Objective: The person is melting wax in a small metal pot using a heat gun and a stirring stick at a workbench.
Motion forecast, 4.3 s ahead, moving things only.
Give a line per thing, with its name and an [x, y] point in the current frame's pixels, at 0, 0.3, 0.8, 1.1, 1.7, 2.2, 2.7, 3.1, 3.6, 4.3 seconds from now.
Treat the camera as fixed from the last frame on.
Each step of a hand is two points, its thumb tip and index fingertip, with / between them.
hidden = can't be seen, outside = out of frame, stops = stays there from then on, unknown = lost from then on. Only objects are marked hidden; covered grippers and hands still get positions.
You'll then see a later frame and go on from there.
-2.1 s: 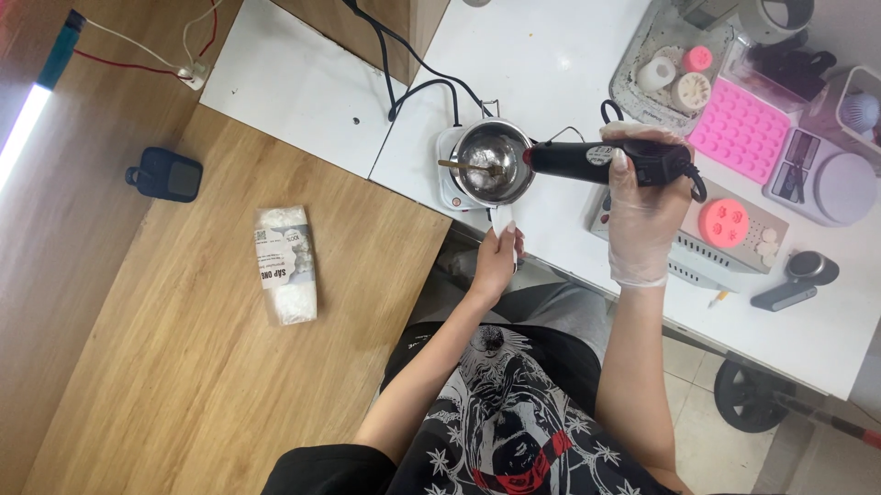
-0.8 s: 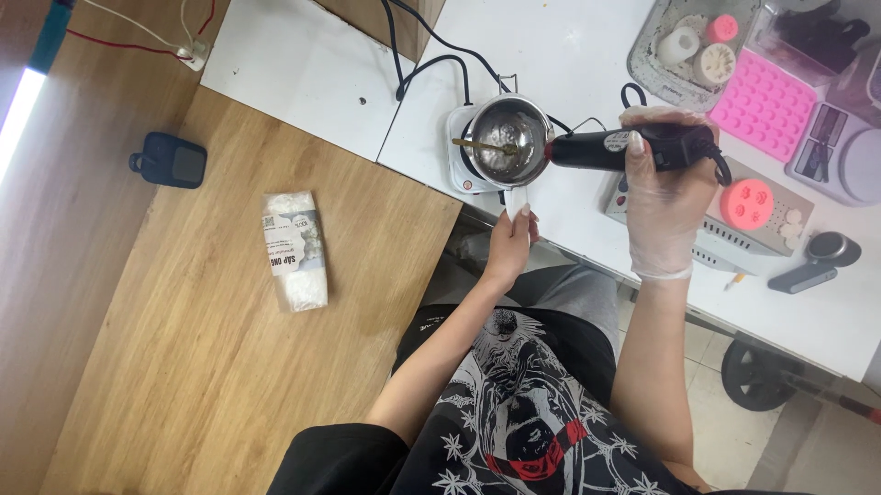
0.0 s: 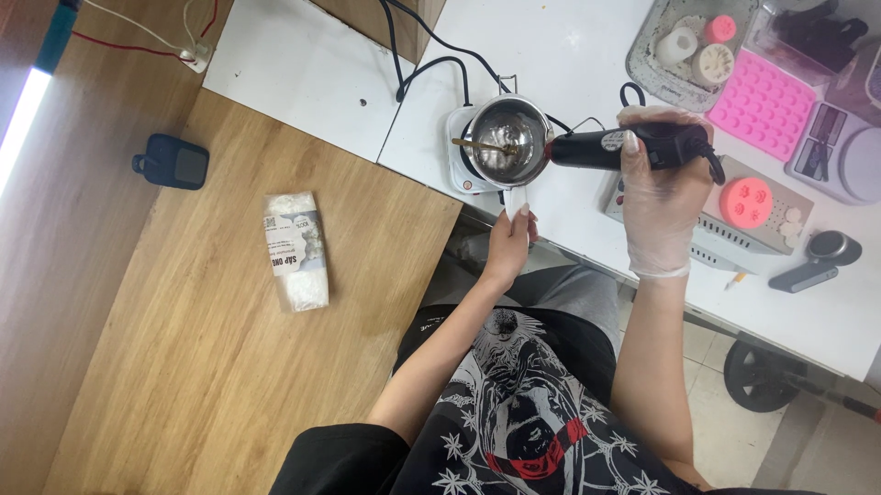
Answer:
black heat gun: [630, 147] [628, 147] [628, 149] [626, 149] [626, 149] [623, 150] [602, 105] [591, 101] stops
right hand: [624, 134]/[651, 125] [622, 135]/[649, 125] [621, 137]/[651, 126] [619, 138]/[651, 127] [617, 137]/[648, 129] [617, 136]/[644, 127] [582, 101]/[612, 77] [566, 105]/[598, 77] [559, 105]/[590, 72] [559, 105]/[589, 73]

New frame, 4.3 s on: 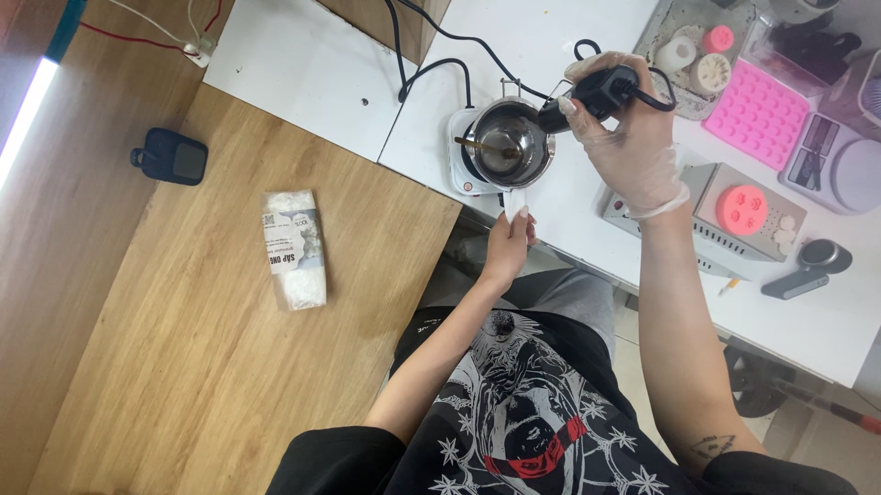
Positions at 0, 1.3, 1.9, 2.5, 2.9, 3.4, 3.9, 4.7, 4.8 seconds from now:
black heat gun: [586, 100] [593, 104] [596, 104] [594, 106] [594, 105] [596, 110] [597, 113] stops
right hand: [561, 106]/[590, 75] [571, 106]/[596, 73] [571, 107]/[599, 75] [568, 108]/[595, 80] [569, 108]/[596, 75] [571, 112]/[596, 79] [571, 114]/[598, 92] stops

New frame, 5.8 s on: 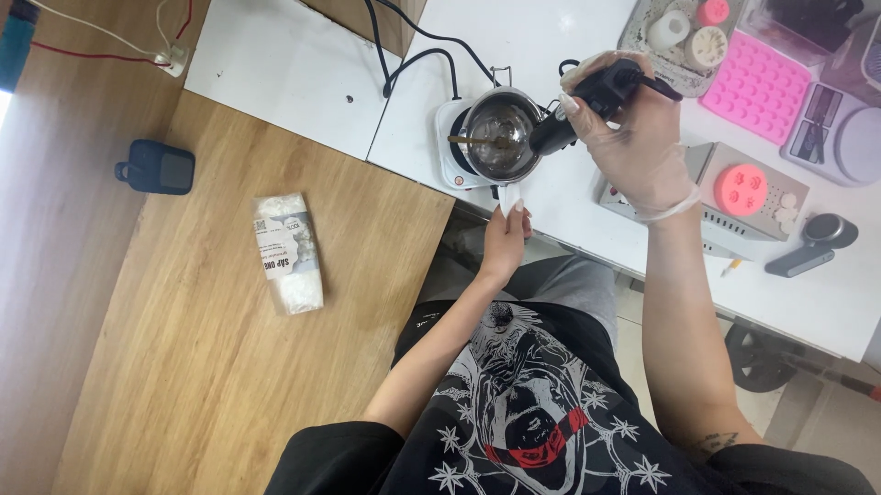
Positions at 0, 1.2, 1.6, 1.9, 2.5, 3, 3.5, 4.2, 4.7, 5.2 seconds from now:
black heat gun: [586, 104] [517, 78] [507, 81] [505, 85] [507, 88] [515, 86] [513, 82] [518, 80] [530, 74] [571, 64]
right hand: [562, 105]/[578, 89] [486, 81]/[518, 38] [475, 85]/[510, 42] [472, 90]/[507, 50] [474, 96]/[511, 53] [485, 93]/[520, 53] [486, 95]/[521, 30] [489, 91]/[527, 26] [502, 87]/[533, 26] [535, 73]/[566, 33]

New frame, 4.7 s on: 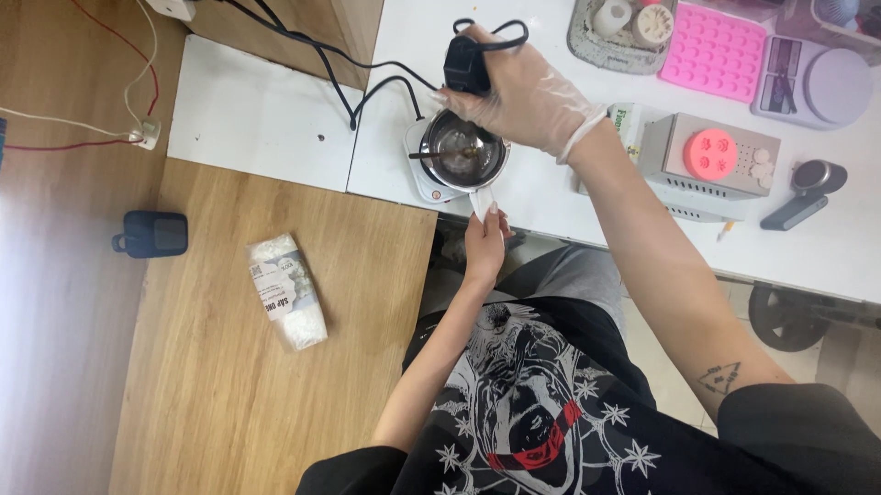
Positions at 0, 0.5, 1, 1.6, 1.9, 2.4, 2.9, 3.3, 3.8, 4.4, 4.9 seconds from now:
black heat gun: [469, 83] [499, 68] [513, 83] [501, 91] [497, 91] [490, 89] [484, 99] [484, 106] stops
right hand: [445, 99]/[464, 38] [467, 82]/[488, 42] [482, 102]/[502, 60] [470, 112]/[487, 69] [468, 114]/[484, 68] [460, 108]/[488, 65] [455, 112]/[475, 72] [453, 118]/[473, 80] [455, 117]/[474, 87] [461, 112]/[478, 82] [466, 115]/[481, 83]

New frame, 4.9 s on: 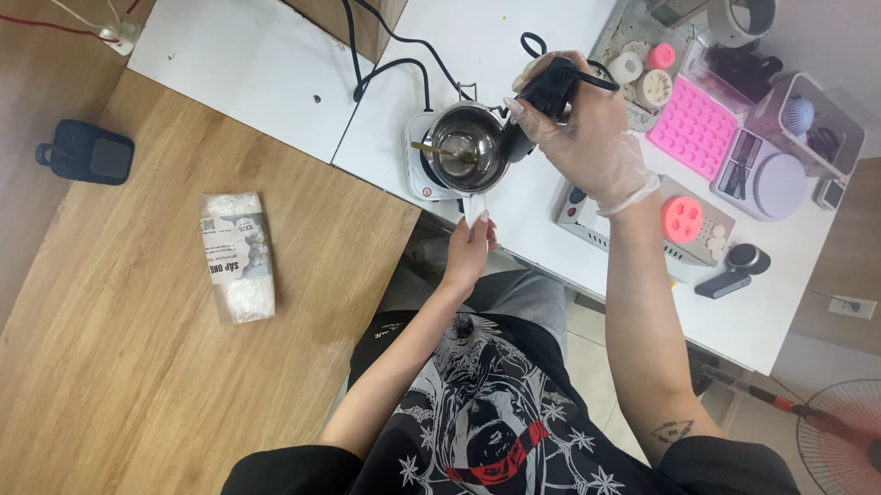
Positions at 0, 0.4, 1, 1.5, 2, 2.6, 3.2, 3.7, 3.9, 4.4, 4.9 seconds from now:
black heat gun: [537, 106] [540, 110] [544, 102] [545, 97] [551, 98] [549, 105] [558, 102] [559, 101] stops
right hand: [513, 107]/[536, 80] [516, 106]/[538, 86] [519, 94]/[545, 79] [516, 92]/[545, 85] [526, 81]/[556, 86] [532, 84]/[560, 91] [538, 80]/[565, 84] [538, 79]/[565, 83] [538, 79]/[566, 82] [542, 76]/[567, 79] [547, 77]/[570, 83]

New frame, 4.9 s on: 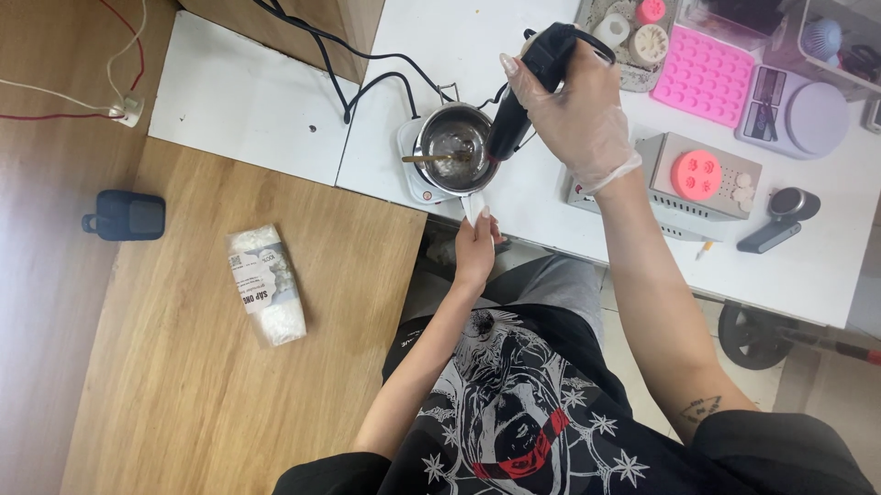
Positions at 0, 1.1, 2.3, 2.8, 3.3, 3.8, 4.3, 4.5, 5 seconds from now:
black heat gun: [531, 87] [530, 89] [540, 93] [530, 85] [507, 82] stops
right hand: [507, 67]/[535, 67] [509, 76]/[528, 66] [521, 77]/[540, 71] [508, 68]/[532, 64] [477, 69]/[519, 69] [477, 72]/[516, 70] [475, 75]/[517, 69] [476, 76]/[514, 64] [479, 77]/[516, 58]

